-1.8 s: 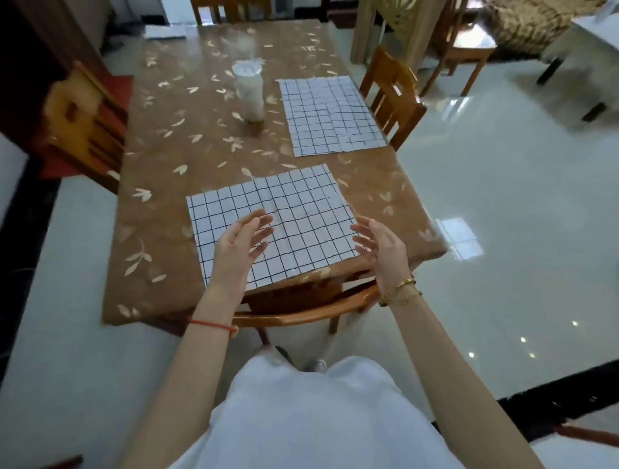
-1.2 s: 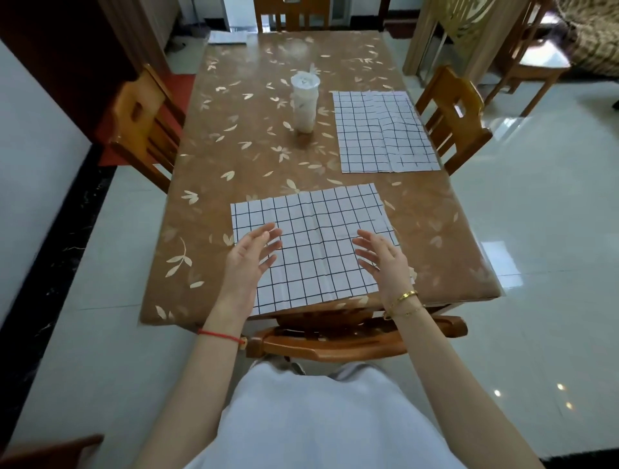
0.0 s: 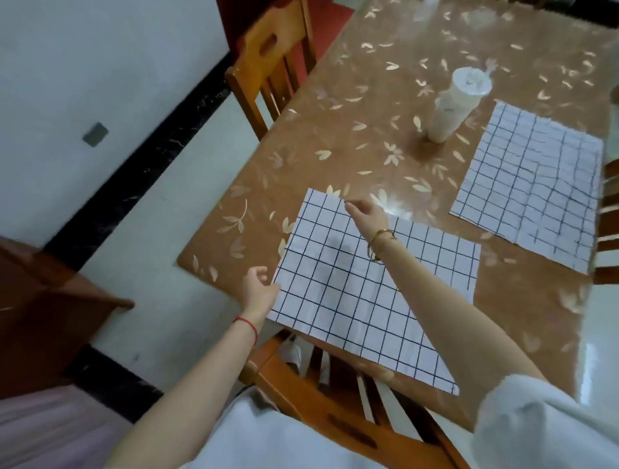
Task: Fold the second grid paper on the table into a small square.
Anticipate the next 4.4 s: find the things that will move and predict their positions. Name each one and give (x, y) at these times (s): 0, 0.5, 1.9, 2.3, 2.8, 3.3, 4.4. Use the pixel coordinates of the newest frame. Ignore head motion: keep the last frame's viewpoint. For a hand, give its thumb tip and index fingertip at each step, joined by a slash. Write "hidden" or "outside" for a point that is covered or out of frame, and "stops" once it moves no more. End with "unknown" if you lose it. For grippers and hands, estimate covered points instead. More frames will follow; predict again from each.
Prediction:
white grid paper: (372, 285) (373, 286) (392, 260) (400, 271) (392, 265) (380, 278) (375, 283)
left hand: (277, 284)/(267, 271) (279, 288)/(268, 282) (355, 138)/(355, 126) (390, 138)/(393, 137) (376, 163)/(378, 163) (331, 258)/(335, 262) (340, 243)/(349, 217)
right hand: (347, 205)/(343, 204) (315, 208)/(320, 191) (549, 234)/(579, 231) (568, 226)/(570, 244) (515, 234)/(509, 238) (441, 309)/(434, 306) (362, 253)/(371, 233)

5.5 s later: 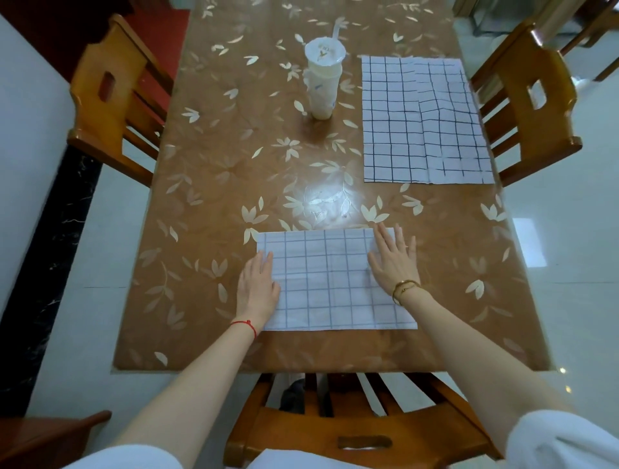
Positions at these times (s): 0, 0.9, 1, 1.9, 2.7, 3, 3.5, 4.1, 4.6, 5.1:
white grid paper: (332, 278) (322, 282) (313, 286) (331, 296) stops
left hand: (274, 278)/(267, 251) (271, 288)/(260, 273) (268, 290)/(264, 271) (311, 322)/(315, 294) (293, 276)/(294, 244) (294, 276)/(295, 243) (293, 274)/(293, 244) (279, 344)/(293, 317) (283, 323)/(297, 298) (288, 316)/(297, 292)
right hand: (371, 252)/(378, 226) (331, 311)/(324, 286) (319, 321)/(312, 292) (364, 307)/(363, 304) (317, 270)/(316, 248) (310, 269)/(308, 247) (356, 257)/(358, 237) (343, 279)/(340, 261) (347, 263)/(348, 245) (349, 250)/(344, 239)

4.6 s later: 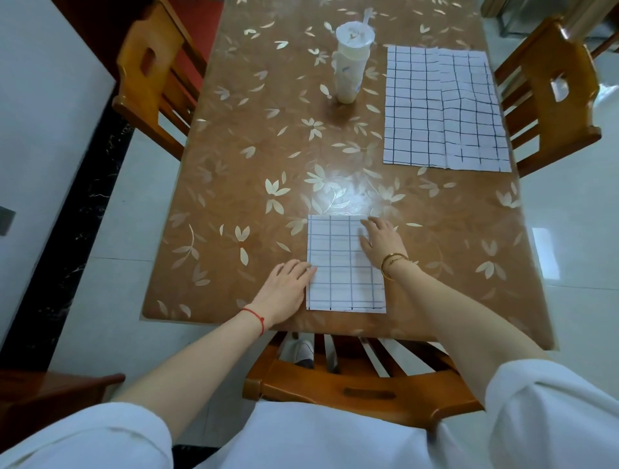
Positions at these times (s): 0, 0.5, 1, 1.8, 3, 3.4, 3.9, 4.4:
white grid paper: (343, 263) (343, 264) (344, 278) (341, 286) (343, 286) (342, 287) stops
left hand: (301, 283)/(315, 262) (304, 279)/(314, 259) (304, 284)/(312, 264) (317, 297)/(321, 266) (308, 293)/(295, 284) (310, 297)/(302, 271) (300, 312)/(316, 287) (299, 317)/(316, 291)
right hand: (363, 234)/(365, 219) (365, 225)/(360, 214) (372, 254)/(366, 248) (339, 286)/(331, 262) (382, 285)/(388, 286) (365, 285)/(372, 263) (350, 290)/(347, 265) (347, 292)/(345, 267)

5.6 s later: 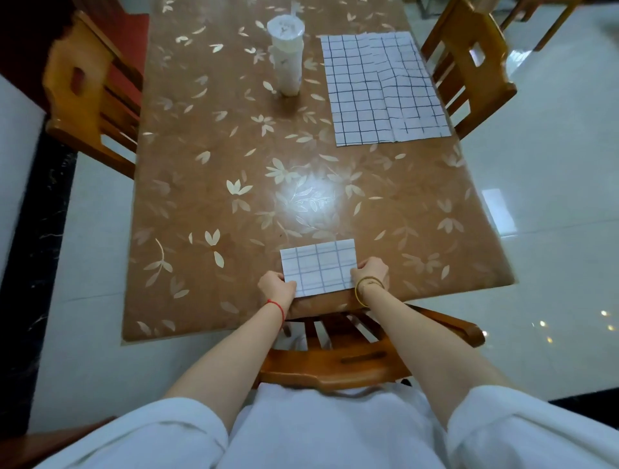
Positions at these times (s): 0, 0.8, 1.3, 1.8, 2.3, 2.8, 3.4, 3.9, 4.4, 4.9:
white grid paper: (319, 268) (425, 257) (616, 305) outside outside outside outside outside outside outside
left hand: (292, 282)/(286, 280) (391, 255)/(387, 242) (565, 290)/(567, 280) outside outside outside outside outside outside outside
right hand: (355, 270)/(353, 274) (459, 276)/(458, 270) outside outside outside outside outside outside outside outside

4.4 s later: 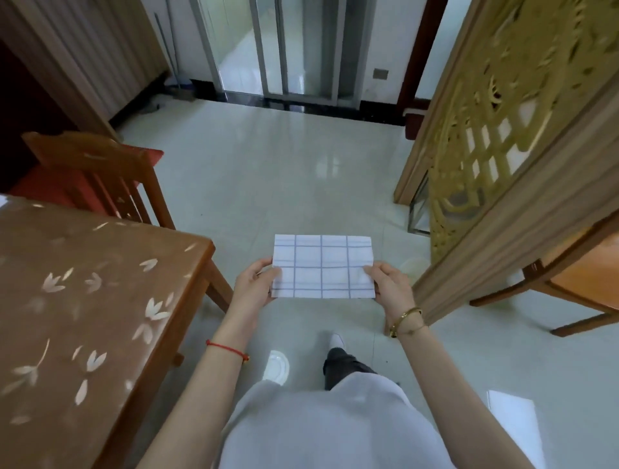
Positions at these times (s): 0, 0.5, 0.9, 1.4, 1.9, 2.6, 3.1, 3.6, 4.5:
white grid paper: (322, 266) (306, 173) (258, 132) (207, 90) (143, 68) (53, 75) outside outside outside
left hand: (278, 269)/(279, 260) (273, 181)/(271, 177) (232, 143)/(231, 141) (185, 101)/(183, 97) (132, 79)/(128, 75) (47, 83)/(41, 77) outside outside outside
right hand: (364, 268)/(362, 272) (337, 167)/(338, 168) (284, 125)/(283, 125) (228, 83)/(227, 82) (158, 59)/(159, 58) (61, 63)/(66, 70) outside outside outside

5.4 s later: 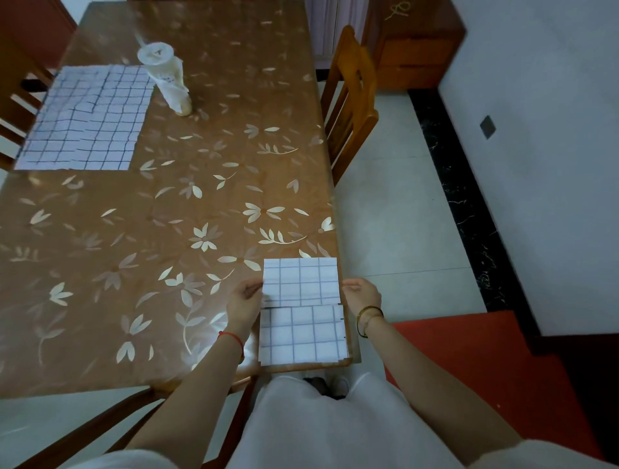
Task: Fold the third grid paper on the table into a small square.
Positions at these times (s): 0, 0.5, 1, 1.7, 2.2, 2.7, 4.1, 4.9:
left hand: (264, 294)/(266, 284) (296, 285)/(297, 275) (423, 250)/(420, 239) (497, 151)/(496, 142) (476, 39)/(471, 36) outside outside outside
right hand: (351, 289)/(342, 283) (399, 295)/(395, 292) (526, 267)/(515, 262) (567, 166)/(555, 165) (537, 54)/(527, 55) outside outside outside

